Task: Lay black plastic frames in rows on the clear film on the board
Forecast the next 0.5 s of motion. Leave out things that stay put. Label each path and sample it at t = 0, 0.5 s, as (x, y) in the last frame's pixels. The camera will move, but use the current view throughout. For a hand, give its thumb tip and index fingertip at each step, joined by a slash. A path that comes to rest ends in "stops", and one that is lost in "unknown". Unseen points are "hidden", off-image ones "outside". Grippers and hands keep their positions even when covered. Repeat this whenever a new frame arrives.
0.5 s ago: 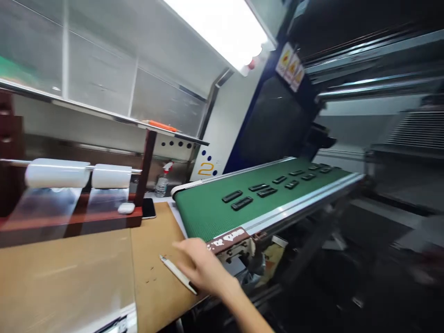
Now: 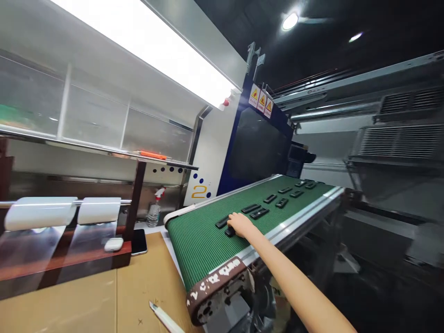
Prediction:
black plastic frame: (234, 229) (119, 251)
right hand: (226, 229)/(227, 224) (131, 253)/(117, 242)

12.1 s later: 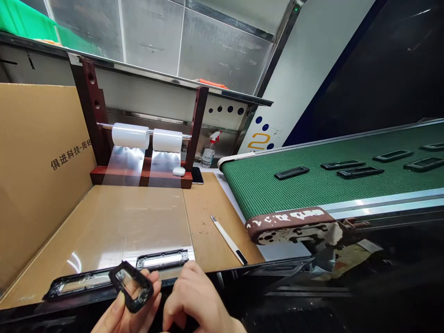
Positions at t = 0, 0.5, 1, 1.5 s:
black plastic frame: hidden hidden (169, 277) (167, 239)
right hand: outside/(164, 318) (212, 251)/(214, 259) (196, 272)/(188, 249) (183, 244)/(179, 219)

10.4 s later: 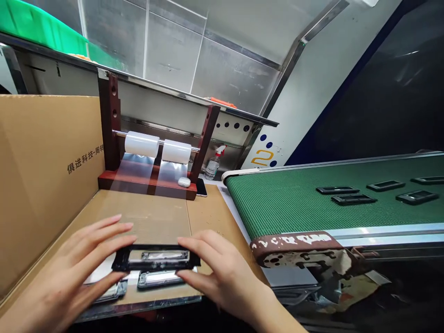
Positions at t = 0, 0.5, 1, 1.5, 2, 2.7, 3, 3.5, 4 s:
black plastic frame: (157, 257) (155, 239) (139, 238) (108, 263) (106, 263) (105, 264) stops
right hand: (179, 273)/(178, 243) (175, 257)/(180, 226) (162, 246)/(160, 225) (129, 269)/(122, 250) (125, 271)/(121, 251) (145, 266)/(140, 251) (139, 265)/(136, 250) (130, 266)/(124, 253) (133, 263)/(121, 253)

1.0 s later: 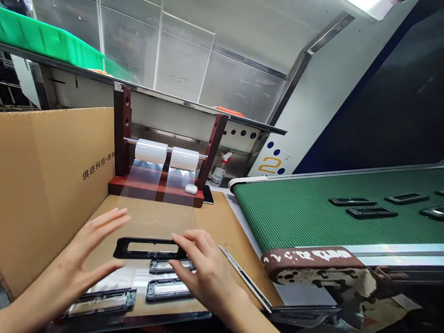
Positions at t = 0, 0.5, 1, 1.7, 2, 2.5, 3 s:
black plastic frame: (151, 249) (116, 272) (115, 272) stops
left hand: (118, 246)/(122, 218) (91, 241)/(105, 246) (90, 240)/(107, 243) (83, 263)/(94, 245) (86, 255)/(90, 243) (106, 251)/(96, 259) (105, 247)/(96, 258)
right hand: (174, 258)/(172, 236) (137, 279)/(131, 259) (133, 281)/(129, 259) (153, 277)/(149, 261) (147, 276)/(145, 260) (138, 276)/(133, 263) (142, 273)/(131, 262)

